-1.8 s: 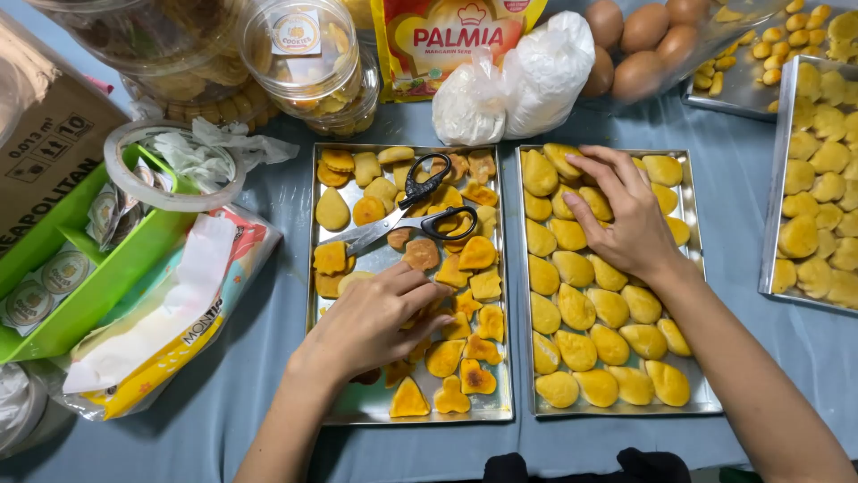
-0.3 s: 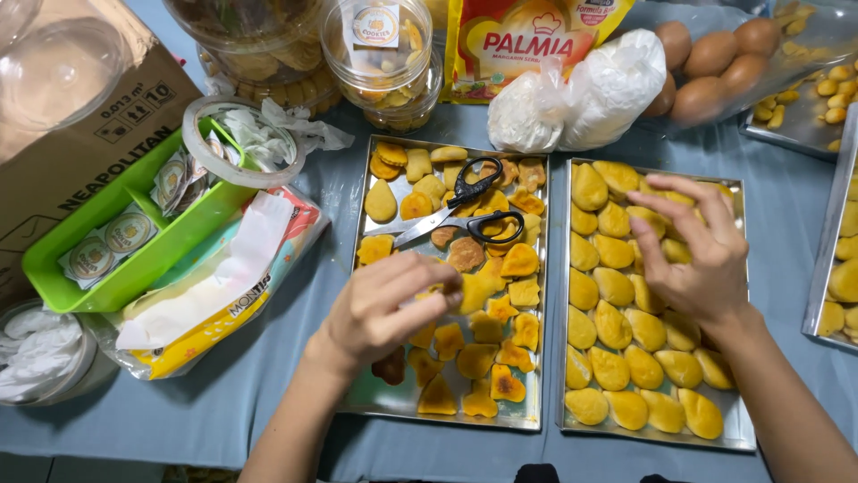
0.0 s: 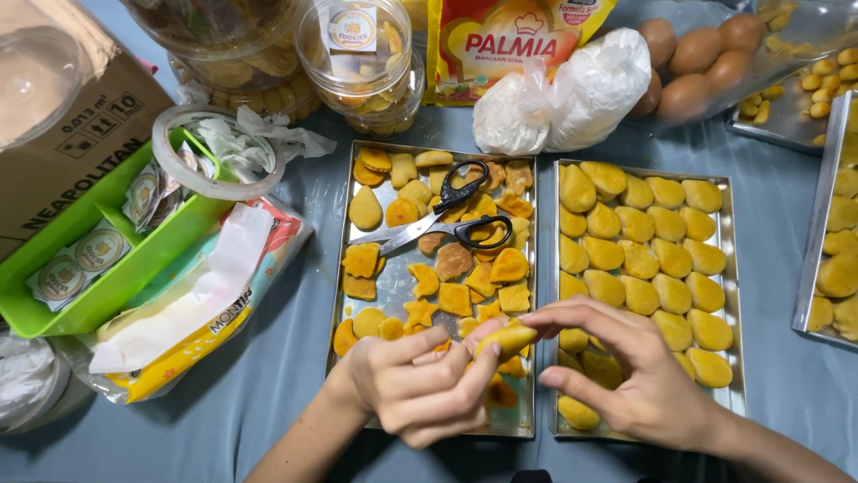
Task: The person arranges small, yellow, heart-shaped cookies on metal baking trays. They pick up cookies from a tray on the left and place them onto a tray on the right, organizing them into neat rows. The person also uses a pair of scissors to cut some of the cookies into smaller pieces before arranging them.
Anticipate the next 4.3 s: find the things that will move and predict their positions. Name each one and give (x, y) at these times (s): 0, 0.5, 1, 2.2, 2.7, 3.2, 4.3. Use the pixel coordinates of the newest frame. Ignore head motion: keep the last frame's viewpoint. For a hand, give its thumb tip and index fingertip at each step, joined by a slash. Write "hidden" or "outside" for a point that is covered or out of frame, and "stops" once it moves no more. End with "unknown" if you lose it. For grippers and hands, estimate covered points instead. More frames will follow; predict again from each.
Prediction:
yellow teardrop cookie: (507, 339) (600, 278) (648, 185) hidden hidden (643, 190) (643, 190)
yellow teardrop cookie: (365, 208) (365, 208) (365, 208) (365, 208) (370, 203) (397, 239) (689, 191)
left hand: (495, 412)/(474, 389) (462, 304)/(452, 311) (411, 248)/(403, 258) (389, 240)/(397, 249) (383, 243)/(379, 197) (408, 247)/(412, 218) (410, 254)/(421, 223)
right hand: (541, 377)/(526, 324) (614, 289)/(599, 243) (646, 194)/(644, 165) (579, 213)/(573, 196) (576, 214)/(572, 189) (584, 260)/(582, 235) (673, 208)/(689, 171)

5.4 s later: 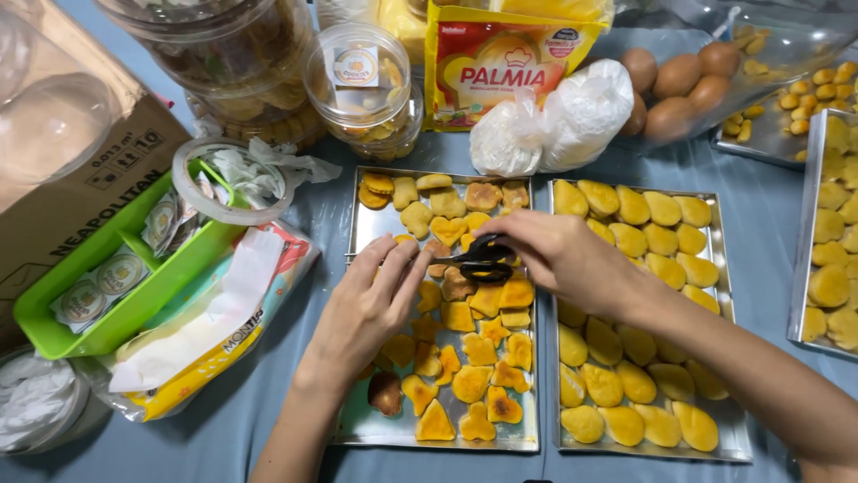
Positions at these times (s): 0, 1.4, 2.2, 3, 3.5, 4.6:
black-handled scissors: (459, 260) (320, 179) stops
browned round cookie: (457, 286) (457, 286) (457, 286) (432, 270) (421, 257) hidden
left hand: (407, 259)/(425, 254) (401, 265)/(404, 253) (429, 287)/(440, 263) (429, 280)/(428, 262) (409, 258)/(414, 238) (437, 335)/(443, 326)
right hand: (504, 245)/(479, 235) (382, 175)/(362, 171) (507, 305)/(488, 273) (516, 270)/(511, 260) (501, 301)/(496, 277) (517, 307)/(514, 292)

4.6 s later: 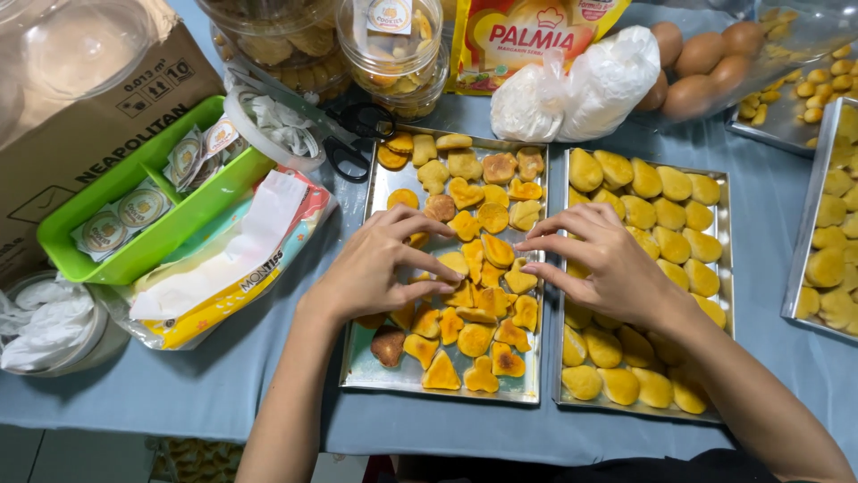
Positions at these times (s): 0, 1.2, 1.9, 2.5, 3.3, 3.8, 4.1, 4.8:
metal tray of flower-shaped cookies: (831, 225) (831, 225) (831, 225) outside (798, 301) (797, 295) (807, 289) (812, 290)
pale yellow flower cookie: (520, 276) (552, 249) (660, 259) (652, 259) stops
left hand: (448, 290)/(454, 281) (550, 265)/(564, 221) (510, 272)/(523, 237) (500, 274)/(511, 253) (505, 274)/(509, 258) (501, 278)/(506, 262) (499, 263)/(502, 250) (504, 292)/(506, 265)
right hand: (527, 267)/(525, 253) (543, 263)/(521, 220) (666, 264)/(666, 208) (788, 218)/(811, 253) (728, 291)/(745, 329) (672, 315)/(726, 316) (677, 301)/(748, 321) (705, 220)/(695, 211)

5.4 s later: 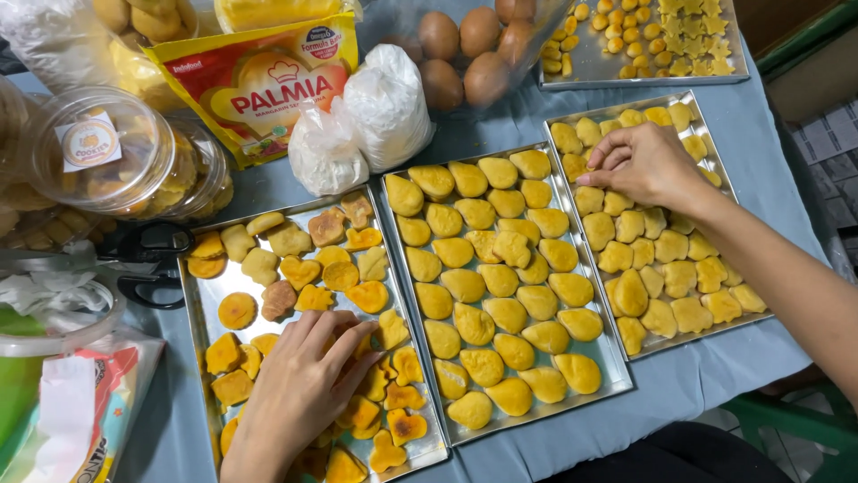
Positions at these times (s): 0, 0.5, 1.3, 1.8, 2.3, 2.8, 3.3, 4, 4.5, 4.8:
pale yellow flower cookie: (373, 263) (373, 263) (373, 263) (372, 275) (536, 128) (568, 136) stops
pale yellow flower cookie: (391, 329) (391, 329) (391, 329) (391, 329) (391, 329) (391, 329) (391, 329) (395, 318) (612, 125) (599, 129)
left hand: (376, 354)/(371, 322) (376, 355)/(372, 323) (318, 349)/(346, 313) (339, 326)/(342, 312) (350, 330)/(345, 315) (346, 328)/(340, 317) (392, 384)/(374, 354) (387, 379)/(358, 369) (333, 318)/(317, 321) (285, 305)/(273, 318)
right hand: (579, 183)/(592, 174) (547, 146)/(552, 140) (425, 253)/(417, 242) (376, 293)/(371, 268) (544, 134)/(546, 125) (572, 134)/(570, 124) (434, 299)/(416, 285) (393, 334)/(391, 323) (615, 126)/(619, 118) (603, 134)/(605, 124)

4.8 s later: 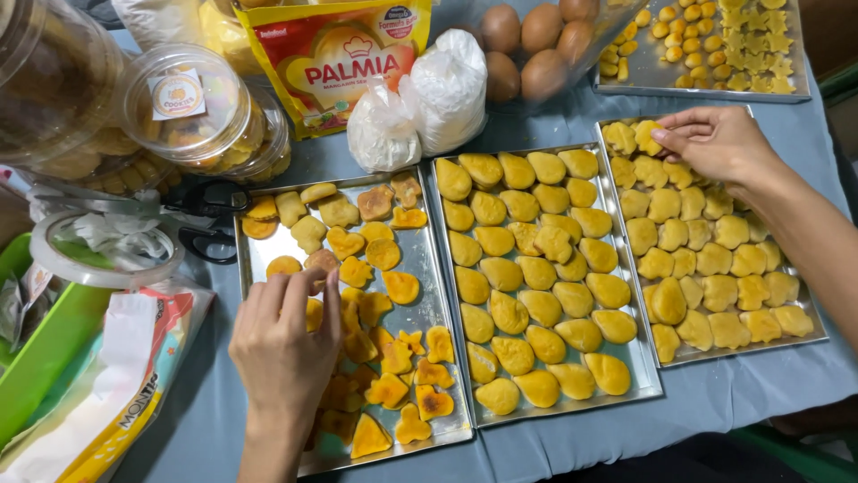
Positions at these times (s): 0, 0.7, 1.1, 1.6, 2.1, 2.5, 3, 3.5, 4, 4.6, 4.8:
pale yellow scalloped cookie: (339, 211) (339, 211) (333, 212) (416, 196) (695, 119) (672, 133) stops
pale yellow flower cookie: (308, 233) (308, 233) (308, 233) hidden hidden hidden (296, 268) (267, 255) (280, 262) (368, 368) (368, 368)
pale yellow rounded cookie: (318, 192) (318, 192) (318, 192) (318, 192) (318, 192) (318, 192) (318, 192) (309, 225) (337, 259) (389, 333) (389, 333)
left hand: (334, 271)/(322, 283) (343, 281)/(318, 270) (354, 282)/(319, 249) (359, 283)/(341, 240) (352, 283)/(339, 245) (328, 280)/(330, 250) (310, 264)/(294, 262) (266, 265)/(253, 240) (289, 269)/(275, 241) (296, 265)/(259, 235) (320, 262)/(265, 232)
right hand: (655, 140)/(658, 132) (426, 239)/(422, 232) (334, 227)/(332, 201) (428, 205)/(416, 174) (705, 122)/(704, 101) (681, 143)/(680, 121) (475, 182)/(467, 181) (319, 241)/(311, 213) (348, 254)/(338, 237) (308, 233)/(282, 225) (293, 243)/(280, 225)

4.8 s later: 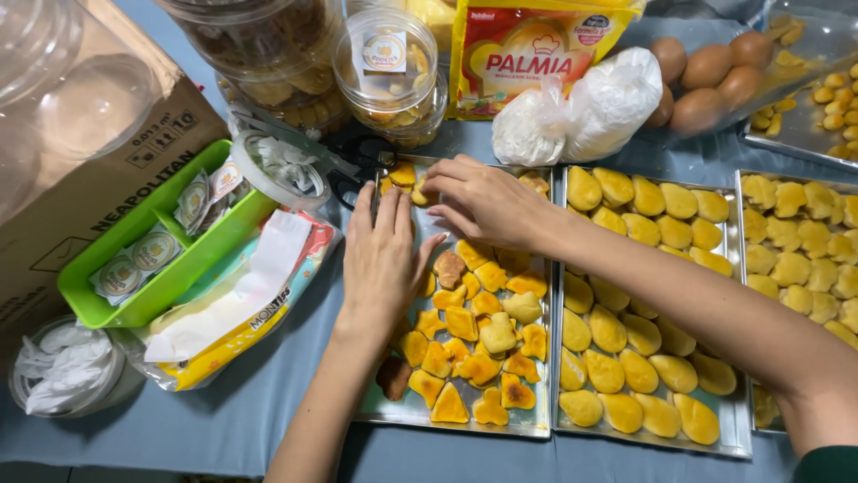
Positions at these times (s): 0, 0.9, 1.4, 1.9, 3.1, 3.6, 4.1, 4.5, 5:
pale yellow oblong cookie: (422, 192) (429, 210) (437, 206) (464, 218) hidden hidden hidden (473, 224) hidden
orange glazed round cookie: (390, 186) (395, 194) (394, 194) (396, 224) (405, 211) (409, 198) (403, 174) stops
left hand: (447, 234)/(406, 194) (429, 230)/(401, 203) (404, 217)/(397, 201) (389, 230)/(392, 250) (389, 231)/(400, 204) (376, 223)/(377, 167) (389, 233)/(400, 184) (392, 234)/(398, 184) (384, 227)/(393, 181)
right hand: (432, 210)/(423, 191) (405, 179)/(396, 177) (439, 220)/(439, 197) (451, 193)/(442, 171) (407, 219)/(413, 204) (410, 206)/(420, 188) (408, 183)/(415, 171) (430, 182)/(439, 180) (423, 266)/(415, 262)

